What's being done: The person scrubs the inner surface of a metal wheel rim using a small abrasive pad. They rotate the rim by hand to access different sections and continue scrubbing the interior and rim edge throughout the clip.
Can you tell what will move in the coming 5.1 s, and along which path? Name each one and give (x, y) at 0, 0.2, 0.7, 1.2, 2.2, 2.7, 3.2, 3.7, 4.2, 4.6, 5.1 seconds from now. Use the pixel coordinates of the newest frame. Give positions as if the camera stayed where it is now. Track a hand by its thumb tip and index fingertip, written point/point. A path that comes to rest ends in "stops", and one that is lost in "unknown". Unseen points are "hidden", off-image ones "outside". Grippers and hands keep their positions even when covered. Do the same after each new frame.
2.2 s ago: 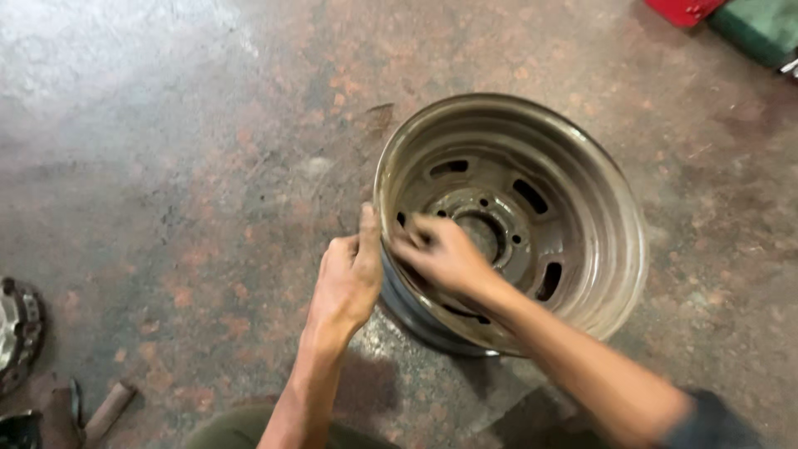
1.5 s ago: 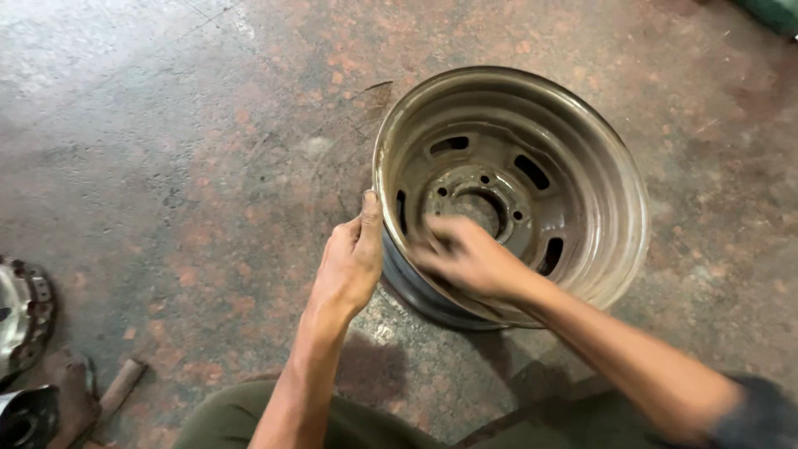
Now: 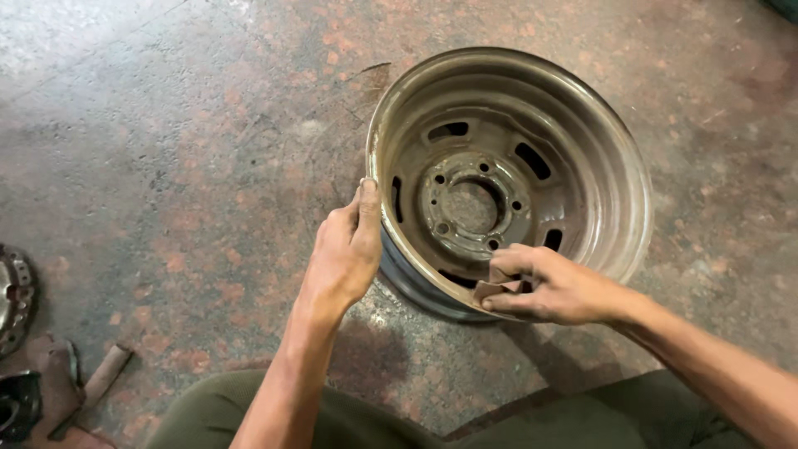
small brown abrasive pad: (495, 288) (398, 199) (400, 190) (443, 276) (392, 200) (410, 225) (448, 270) (445, 285) (430, 253) (429, 251) (405, 209)
left hand: (369, 186)/(374, 194) (371, 188)/(390, 198) (376, 184)/(393, 189) (376, 190)/(376, 194) (363, 183)/(374, 217) (364, 179)/(372, 209) (361, 179)/(371, 201) (361, 179)/(368, 210) (362, 177)/(370, 198) (355, 175)/(361, 221) (362, 172)/(366, 227)
right hand: (471, 298)/(470, 291) (392, 217)/(402, 219) (389, 209)/(398, 210) (456, 290)/(429, 273) (420, 233)/(374, 216) (450, 256)/(396, 233) (479, 290)/(421, 272) (490, 304)/(429, 273) (460, 281)/(406, 252) (456, 280)/(407, 255) (438, 248)/(387, 216)

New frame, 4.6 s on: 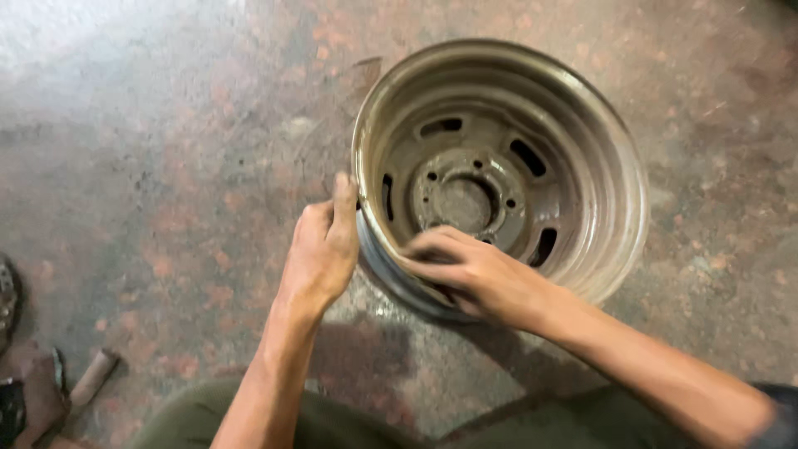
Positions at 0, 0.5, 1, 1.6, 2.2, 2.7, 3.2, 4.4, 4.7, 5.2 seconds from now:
metal wheel rim: (499, 181) (504, 185) (503, 192) (504, 201) (512, 191) (504, 188) (493, 174) (509, 199) stops
small brown abrasive pad: (421, 258) (397, 215) (385, 173) (393, 202) (401, 216) (498, 288) (394, 196) (476, 253) (439, 253) (394, 189)
left hand: (346, 182)/(353, 228) (352, 179)/(358, 233) (352, 188)/(357, 244) (356, 192)/(378, 204) (368, 209)/(351, 167) (383, 229)/(353, 193) (364, 167)/(345, 134) (391, 210)/(357, 155) (378, 201)/(366, 171) (366, 219)/(365, 182)
right hand: (449, 287)/(399, 262) (432, 255)/(379, 223) (400, 196)/(365, 172) (418, 230)/(371, 212) (439, 248)/(383, 228) (529, 310)/(460, 302) (419, 228)/(369, 207) (512, 272)/(474, 248) (476, 283)/(418, 264) (418, 223)/(373, 201)

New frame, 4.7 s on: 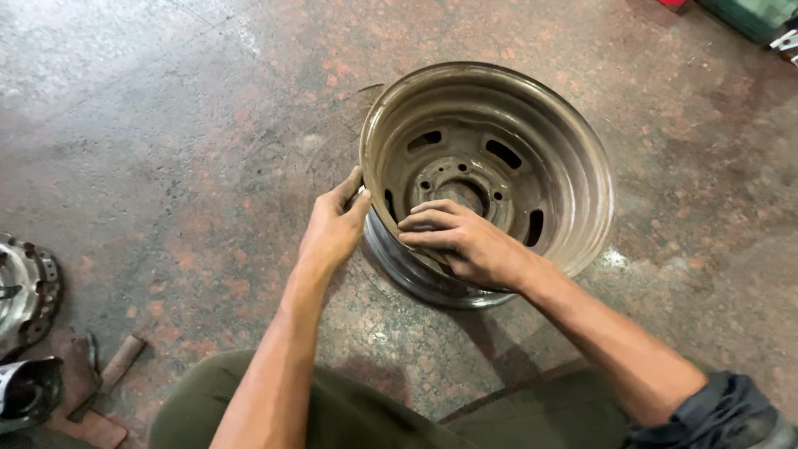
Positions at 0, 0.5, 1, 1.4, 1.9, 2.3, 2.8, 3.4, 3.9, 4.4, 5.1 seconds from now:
metal wheel rim: (486, 185) (480, 183) (477, 187) (476, 179) (477, 182) (473, 176) (473, 182) (474, 189) (483, 188) (470, 191) (473, 179)
small brown abrasive pad: (419, 232) (382, 180) (388, 207) (376, 157) (383, 194) (375, 170) (385, 201) (399, 206) (380, 183) (371, 179) (410, 233)
left hand: (369, 189)/(360, 168) (357, 203)/(358, 174) (348, 210)/(359, 182) (347, 213)/(355, 175) (350, 203)/(361, 174) (347, 206)/(353, 175) (347, 202)/(361, 174) (354, 194)/(353, 180) (352, 203)/(360, 181) (346, 203)/(356, 191) (348, 197)/(357, 184)
right hand: (451, 260)/(400, 240) (403, 210)/(363, 188) (416, 234)/(375, 214) (388, 187)/(358, 157) (399, 220)/(362, 194) (382, 197)/(353, 169) (399, 233)/(365, 205) (383, 211)/(392, 190) (371, 165)/(375, 172) (360, 161)/(365, 176) (394, 239)/(424, 245)

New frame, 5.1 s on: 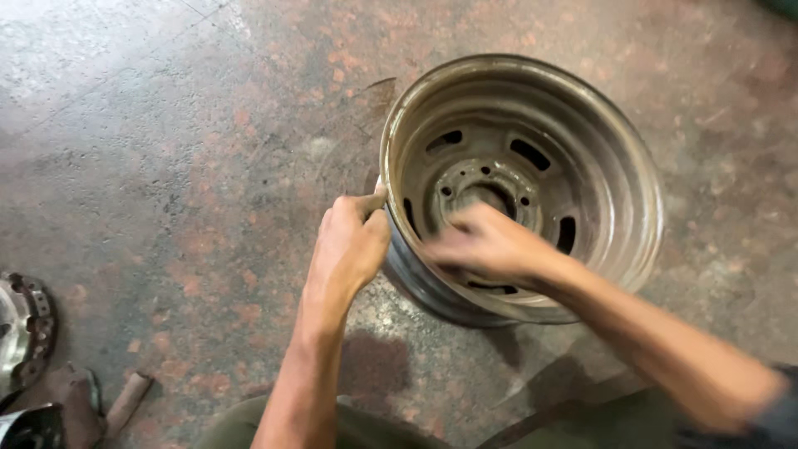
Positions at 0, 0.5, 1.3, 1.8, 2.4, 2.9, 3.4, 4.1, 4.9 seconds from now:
small brown abrasive pad: (444, 247) (488, 278) (414, 192) (424, 213) (459, 261) (513, 291) (529, 296) (441, 231) (541, 227)
left hand: (377, 210)/(383, 193) (374, 201)/(377, 187) (372, 196)/(380, 170) (370, 198)/(386, 175) (372, 197)/(378, 179) (375, 195)/(377, 189) (380, 202)/(381, 193) (398, 202)/(379, 160) (424, 215)/(400, 181)
right hand: (427, 255)/(459, 259) (465, 290)/(478, 285) (398, 204)/(404, 207) (407, 216)/(413, 214) (432, 258)/(445, 260) (495, 306)/(501, 298) (505, 315)/(522, 308) (428, 247)/(434, 243) (532, 234)/(531, 231)

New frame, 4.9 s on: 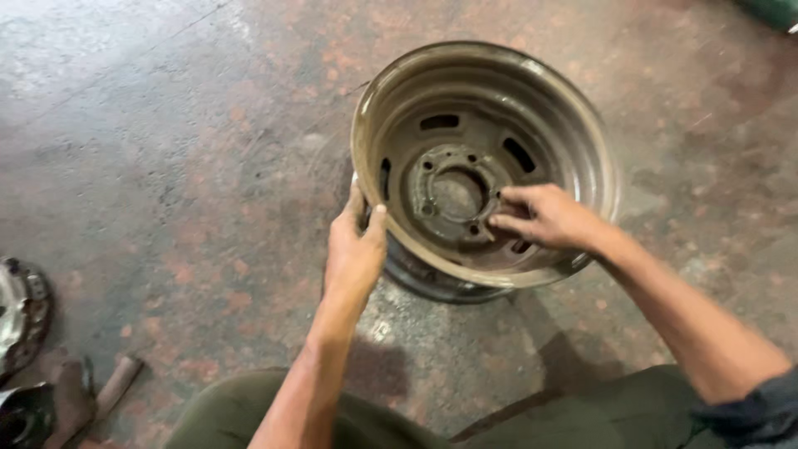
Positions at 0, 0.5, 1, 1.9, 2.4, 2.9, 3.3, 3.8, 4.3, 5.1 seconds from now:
metal wheel rim: (483, 172) (501, 198) (484, 185) (480, 178) (484, 181) stops
small brown abrasive pad: (506, 216) (512, 252) (477, 271) (441, 257) (425, 245) (409, 233) (451, 272) (444, 270) (426, 249) (424, 244)
left hand: (386, 205)/(365, 175) (374, 197)/(359, 171) (359, 196)/(351, 179) (351, 188)/(345, 172) (351, 187)/(358, 172) (350, 186)/(361, 173) (356, 187)/(355, 168) (356, 192)/(357, 169) (357, 189)/(359, 168) (356, 185)/(357, 163)
right hand: (497, 223)/(498, 221) (495, 266)/(495, 258) (455, 277)/(453, 274) (424, 266)/(420, 260) (407, 251)/(416, 252) (389, 238)/(395, 230) (426, 271)/(424, 271) (418, 266)/(417, 265) (408, 257)/(410, 255) (453, 271)/(394, 244)

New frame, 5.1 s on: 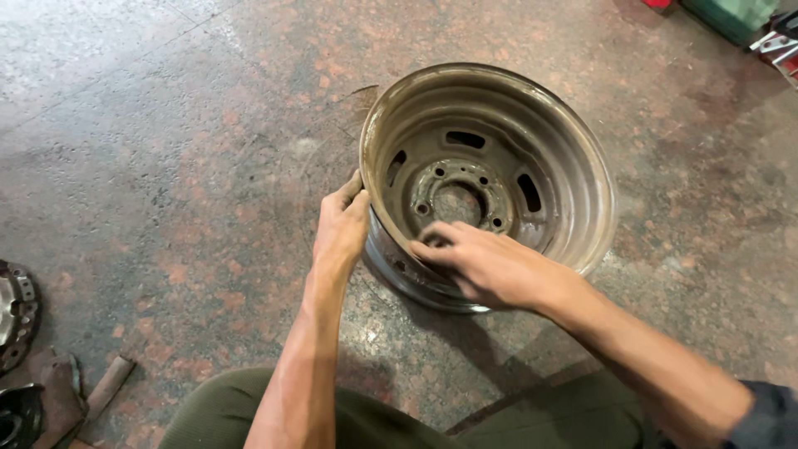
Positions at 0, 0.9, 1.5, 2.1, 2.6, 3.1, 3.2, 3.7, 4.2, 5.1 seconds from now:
metal wheel rim: (486, 187) (492, 187) (512, 191) (535, 203) (525, 193) (504, 178) (497, 169) (478, 168) (479, 178) (480, 174)
small brown abrasive pad: (434, 243) (418, 238) (501, 225) (525, 225) (532, 218) (455, 223) (448, 224) (392, 189) (409, 217) (389, 185)
left hand: (365, 187)/(365, 167) (368, 191)/(367, 170) (418, 216)/(386, 180) (459, 251)/(409, 231) (467, 231)/(426, 243) (386, 183)/(369, 165) (382, 174)/(366, 157) (365, 177)/(363, 174) (363, 187)/(370, 179) (350, 173)/(372, 185)
right hand: (461, 268)/(405, 243) (433, 259)/(384, 224) (517, 238)/(497, 217) (540, 238)/(525, 219) (529, 224)/(529, 210) (442, 238)/(438, 217) (439, 243)/(437, 234) (379, 197)/(388, 196) (396, 230)/(401, 220) (368, 184)/(381, 180)

